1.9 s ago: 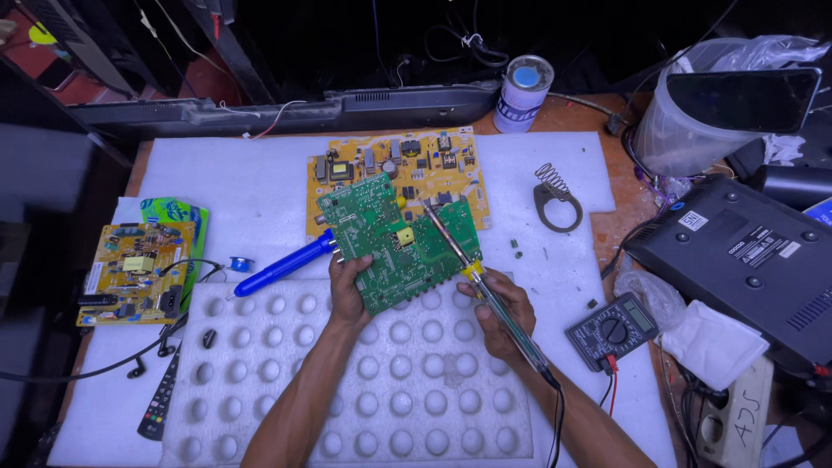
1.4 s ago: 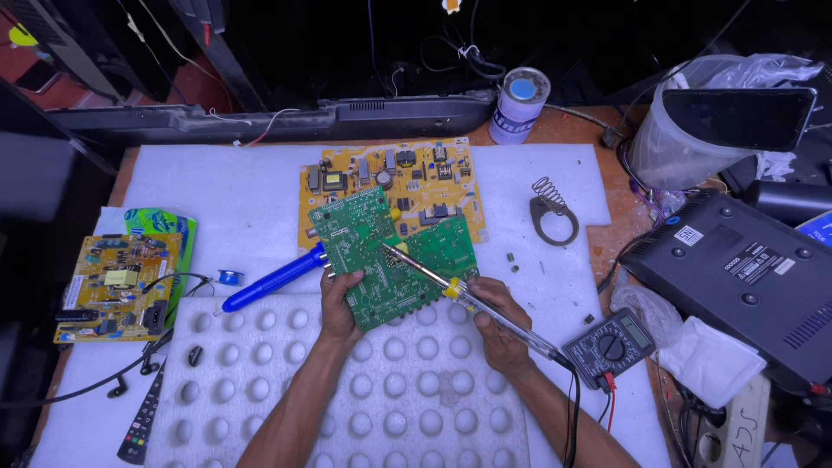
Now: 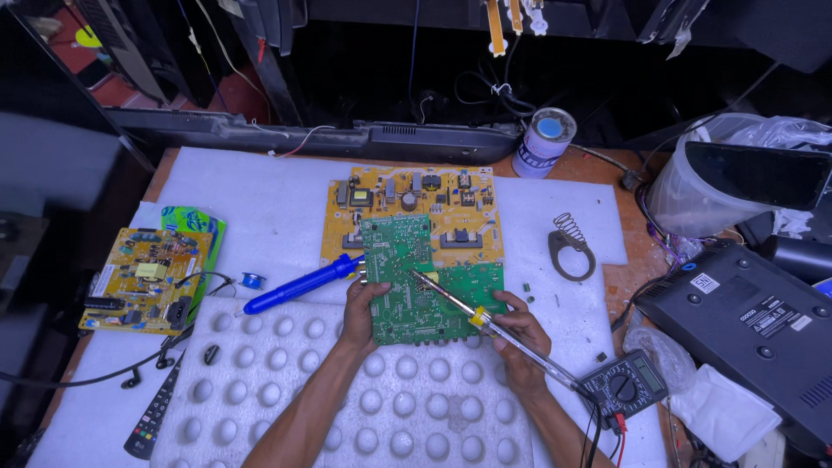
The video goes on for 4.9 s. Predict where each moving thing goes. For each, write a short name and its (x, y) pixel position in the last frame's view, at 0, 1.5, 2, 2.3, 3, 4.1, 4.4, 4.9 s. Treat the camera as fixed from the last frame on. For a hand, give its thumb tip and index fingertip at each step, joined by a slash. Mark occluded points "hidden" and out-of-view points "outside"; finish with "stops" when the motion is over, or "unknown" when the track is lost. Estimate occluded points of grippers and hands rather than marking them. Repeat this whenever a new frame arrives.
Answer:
green circuit board: (422, 291) (425, 290) (427, 290) (426, 289) (427, 288) (438, 300) (436, 303) (497, 341)
soldering iron with yellow collar: (482, 319) (472, 319) (474, 320) (474, 319) (469, 318) (543, 284) (541, 285) (570, 275)
left hand: (389, 286)/(391, 275) (396, 281)/(396, 275) (396, 281)/(401, 273) (395, 279)/(400, 273) (397, 281)/(399, 272) (409, 281)/(408, 289) (413, 302)/(412, 301) (502, 384)/(516, 381)
right hand: (496, 340)/(495, 321) (486, 339)/(485, 322) (487, 339)/(487, 324) (488, 337)/(488, 322) (482, 339)/(482, 323) (541, 315)/(548, 293) (529, 318)/(544, 293) (535, 317)/(578, 282)

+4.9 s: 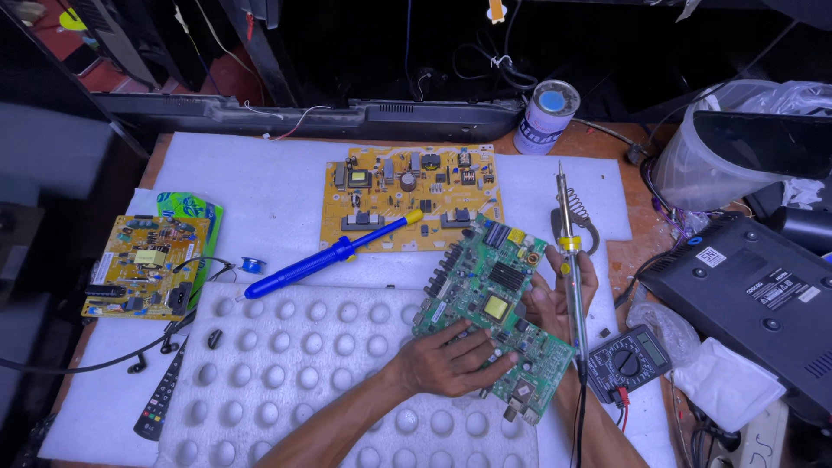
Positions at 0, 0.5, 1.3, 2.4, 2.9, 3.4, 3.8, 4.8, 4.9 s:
green circuit board: (497, 317) (547, 304) (563, 302) (493, 307) (426, 269) (417, 250) (416, 246) (450, 244) (455, 249)
soldering iron with yellow collar: (571, 250) (631, 240) (658, 249) (561, 235) (515, 229) (503, 234) (506, 235) (536, 242) (542, 251)
left hand: (501, 360)/(515, 356) (536, 363)/(563, 358) (391, 275)/(402, 259) (409, 268)/(410, 268) (372, 266)/(365, 267) (365, 269)/(353, 272) (371, 257)/(363, 260) (472, 301)/(477, 273) (472, 306)/(472, 278)
right hand: (535, 293)/(579, 256) (531, 277)/(583, 243) (601, 282)/(666, 269) (523, 272)/(568, 240) (532, 256)/(516, 243) (481, 269)/(504, 243) (493, 267)/(511, 248) (505, 280)/(520, 261) (496, 291)/(518, 270)

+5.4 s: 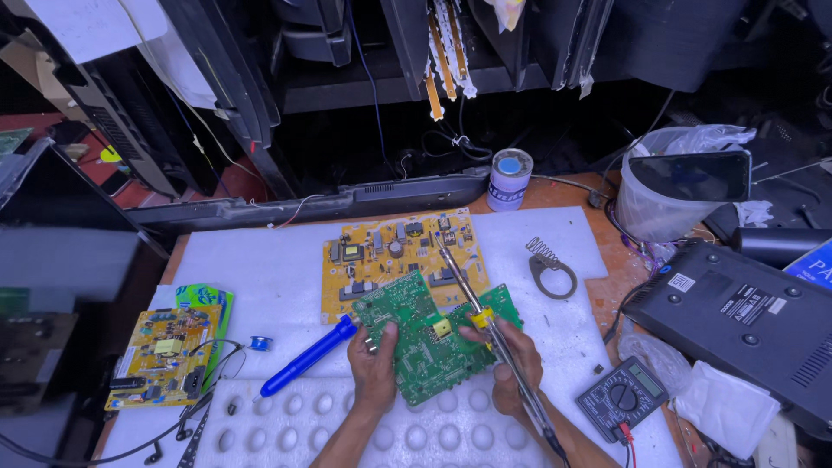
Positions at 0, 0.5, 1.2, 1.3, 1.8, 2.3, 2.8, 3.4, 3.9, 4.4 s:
green circuit board: (433, 337) (433, 347) (424, 353) (442, 350) (446, 369) (433, 381) (433, 370) (452, 375) (459, 369) (458, 353)
soldering iron with yellow collar: (486, 322) (485, 341) (487, 332) (487, 338) (513, 353) (500, 354) (492, 342) (500, 338) (450, 335) (447, 322)
left hand: (393, 325)/(395, 319) (392, 332)/(398, 322) (415, 373)/(411, 359) (430, 393)/(422, 369) (445, 454)/(460, 407) (457, 410)/(458, 402) (446, 395)/(448, 386) (428, 385)/(432, 374) (410, 340)/(414, 330) (414, 377)/(417, 340)
right hand: (503, 369)/(497, 326) (487, 368)/(498, 337) (454, 396)/(481, 339) (440, 442)/(485, 345) (480, 461)/(517, 364) (502, 398)/(495, 362) (500, 455)/(500, 343) (501, 467)/(503, 344) (408, 426)/(436, 340) (407, 399)/(433, 321)

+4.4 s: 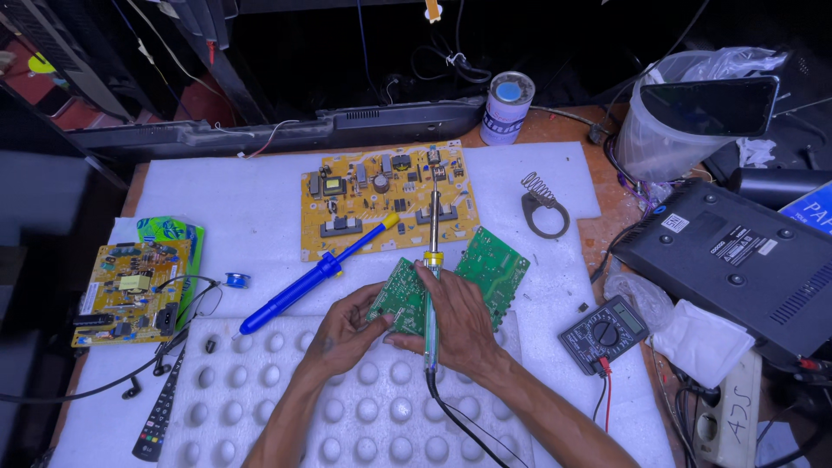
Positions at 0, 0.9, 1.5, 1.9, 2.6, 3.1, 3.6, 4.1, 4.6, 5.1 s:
green circuit board: (445, 295) (443, 309) (443, 311) (445, 340) stops
soldering iron with yellow collar: (433, 264) (466, 269) (453, 281) (469, 287) (475, 282) (510, 265) (485, 331) (459, 330) (482, 322) (468, 351)
blue and yellow desoldering pump: (326, 265) (326, 265) (326, 265) (326, 265) (325, 268) (368, 326) (416, 391) (429, 386) (258, 281) (309, 263)
left hand: (396, 319)/(400, 282) (384, 317)/(393, 292) (386, 319)/(393, 293) (388, 324)/(399, 300) (323, 286)/(313, 265) (369, 333)/(371, 297) (447, 437)/(424, 367) (472, 430)/(450, 373) (291, 288)/(277, 266) (313, 284)/(319, 245)
right hand: (389, 341)/(418, 262) (453, 299)/(455, 269) (437, 312)/(434, 285) (461, 321)/(465, 291) (482, 308)/(482, 277) (506, 306)/(504, 279) (504, 384)/(487, 351) (475, 368)/(461, 342) (482, 352)/(493, 315) (475, 365)/(476, 346)

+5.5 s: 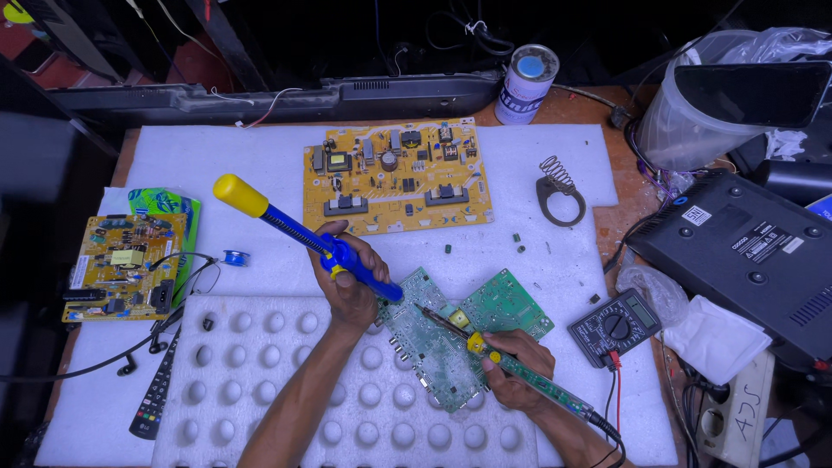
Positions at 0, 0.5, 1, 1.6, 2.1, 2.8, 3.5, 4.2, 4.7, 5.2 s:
green circuit board: (454, 329) (454, 329) (454, 329) (454, 329) (454, 329) (454, 329) (454, 329) (464, 291) (478, 287) (468, 311)
soldering iron with yellow collar: (478, 344) (478, 343) (477, 340) (475, 341) (475, 341) (486, 346) (530, 285) (586, 246) (613, 230) (588, 258)
blue and yellow desoldering pump: (334, 254) (335, 256) (335, 253) (336, 255) (346, 256) (389, 299) (386, 270) (373, 235) (376, 232) (387, 234)
left hand: (342, 280)/(342, 231) (341, 285)/(343, 235) (339, 285)/(340, 234) (340, 287)/(340, 237) (351, 288)/(351, 237) (401, 323)/(398, 280) (401, 289)/(385, 276) (407, 253)/(397, 248) (417, 236)/(405, 234) (412, 259)/(403, 252)
right hand: (487, 358)/(487, 339) (485, 357)/(485, 338) (485, 355)/(486, 337) (484, 360)/(483, 339) (484, 357)/(482, 340) (498, 365)/(494, 345) (522, 319)/(523, 295) (522, 288)/(572, 252) (541, 275)/(601, 235) (527, 311)/(572, 258)

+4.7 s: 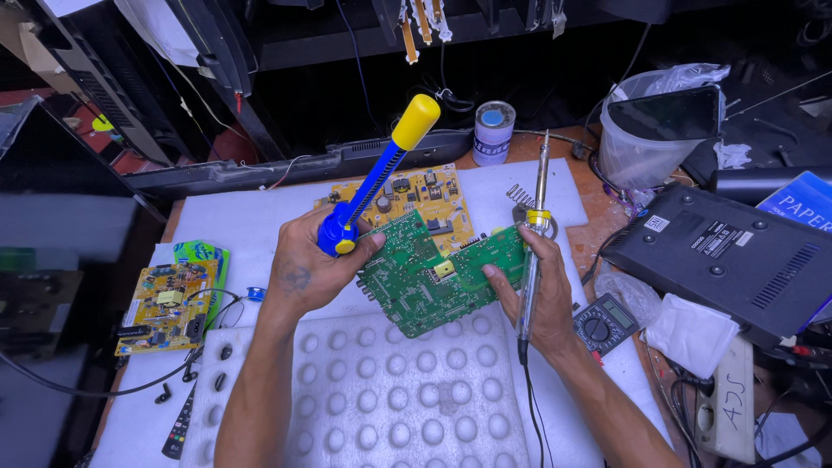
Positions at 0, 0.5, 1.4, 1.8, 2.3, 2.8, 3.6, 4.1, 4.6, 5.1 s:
green circuit board: (435, 278) (438, 306) (439, 324) (439, 337) stops
soldering iron with yellow collar: (537, 224) (529, 253) (522, 276) (521, 273) (500, 306) (476, 311) (458, 334) stops
blue and yellow desoldering pump: (341, 227) (359, 240) (383, 259) (390, 283) (426, 370) (436, 369) (328, 250) (349, 253) (354, 253) (357, 251)
left hand: (378, 236)/(369, 235) (386, 264)/(379, 259) (395, 276)/(387, 273) (387, 302)/(390, 286) (444, 405)/(426, 353) (479, 378)/(461, 359) (332, 273)/(331, 236) (345, 271)/(355, 233) stops
right hand: (491, 268)/(527, 228) (488, 302)/(516, 253) (485, 323)/(507, 276) (494, 311)/(505, 275) (519, 358)/(508, 325) (480, 349)/(475, 332) (462, 346)/(462, 332) (455, 345)/(457, 330) stops

